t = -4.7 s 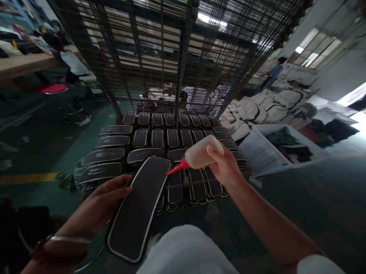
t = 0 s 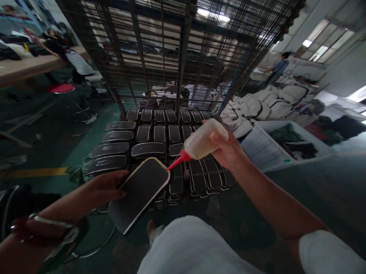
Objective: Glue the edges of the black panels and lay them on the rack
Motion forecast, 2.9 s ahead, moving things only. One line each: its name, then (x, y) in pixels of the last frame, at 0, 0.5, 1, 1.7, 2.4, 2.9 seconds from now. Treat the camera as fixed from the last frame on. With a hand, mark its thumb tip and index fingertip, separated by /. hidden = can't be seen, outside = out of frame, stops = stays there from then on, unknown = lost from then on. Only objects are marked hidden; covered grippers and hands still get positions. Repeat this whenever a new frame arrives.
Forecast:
glue bottle with red nozzle: (202, 141) (197, 145) (197, 146) (186, 161) (180, 177) (179, 175)
black panel with white edging: (139, 193) (137, 192) (138, 188) (139, 188) (137, 186) (131, 179)
left hand: (132, 193)/(140, 178) (126, 188)/(132, 172) (131, 184)/(135, 168) (138, 179)/(142, 169) (136, 176)/(137, 167) (126, 171)/(130, 164)
right hand: (212, 133)/(204, 125) (205, 138)/(200, 127) (203, 139)/(202, 136) (191, 153)/(192, 149) (186, 173)/(185, 159) (185, 171)/(186, 161)

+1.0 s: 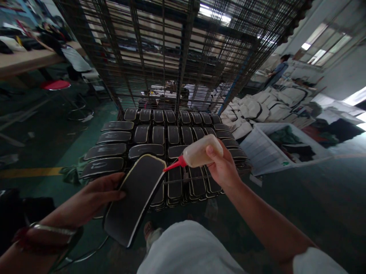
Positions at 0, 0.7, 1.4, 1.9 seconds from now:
glue bottle with red nozzle: (200, 153) (188, 168) (181, 187) (181, 184)
black panel with white edging: (135, 198) (137, 197) (134, 194) (128, 185)
left hand: (128, 194)/(132, 175) (136, 187)/(140, 175) (134, 183)/(134, 174) (122, 178)/(127, 169)
right hand: (207, 146)/(205, 141) (194, 161)/(194, 155) (188, 183)/(186, 166) (188, 181)/(188, 168)

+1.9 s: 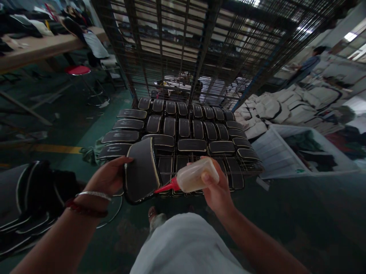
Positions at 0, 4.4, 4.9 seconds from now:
black panel with white edging: (141, 170) (115, 181) (115, 181)
black panel with white edging and handwriting: hidden (1, 201) outside
left hand: (137, 163)/(141, 155) (25, 190)/outside (7, 185)/outside

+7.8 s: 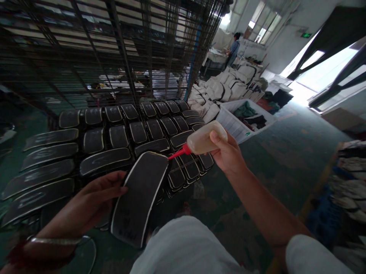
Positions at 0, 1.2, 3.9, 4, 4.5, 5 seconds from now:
glue bottle with red nozzle: (204, 139) (187, 178) (165, 182) (176, 179) (169, 178) (184, 152)
black panel with white edging and handwriting: (139, 197) (135, 199) (150, 166) (152, 171) (147, 175) (144, 187)
left hand: (134, 192)/(131, 180) (130, 186)/(130, 176) (151, 180)/(154, 176) (141, 201)/(139, 195) (145, 177)/(146, 170) (138, 195)/(145, 182)
right hand: (210, 132)/(209, 130) (194, 176)/(192, 157) (175, 169)/(166, 169) (181, 165)/(171, 166) (169, 166)/(166, 167) unknown

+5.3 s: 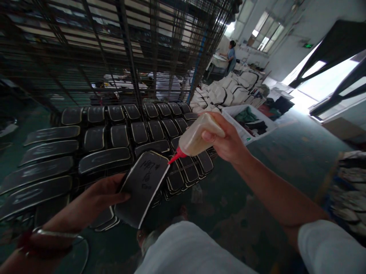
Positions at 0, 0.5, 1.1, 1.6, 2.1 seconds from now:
glue bottle with red nozzle: (198, 136) (200, 139) (192, 153) (187, 171) (186, 182)
left hand: (136, 196)/(144, 181) (138, 193)/(142, 182) (140, 187)/(145, 176) (141, 183)/(146, 173) (133, 177)/(133, 171)
right hand: (201, 133)/(200, 118) (203, 131)/(203, 128) (196, 146)/(196, 141) (191, 167)/(191, 151) (193, 181)/(191, 159)

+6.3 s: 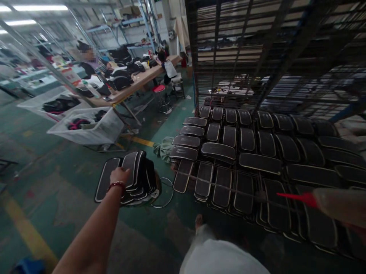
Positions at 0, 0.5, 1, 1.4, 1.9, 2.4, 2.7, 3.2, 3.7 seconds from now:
glue bottle with red nozzle: hidden hidden hidden (294, 198) (298, 202) (313, 212) (322, 219) (321, 219) (342, 188)
black panel with white edging: (129, 168) (129, 168) (130, 167) (132, 167) (133, 169) (134, 171) (134, 170) (138, 164) (191, 189)
left hand: (132, 168)/(128, 167) (136, 168)/(123, 169) (131, 168)/(129, 170) (138, 170)/(138, 169) unknown

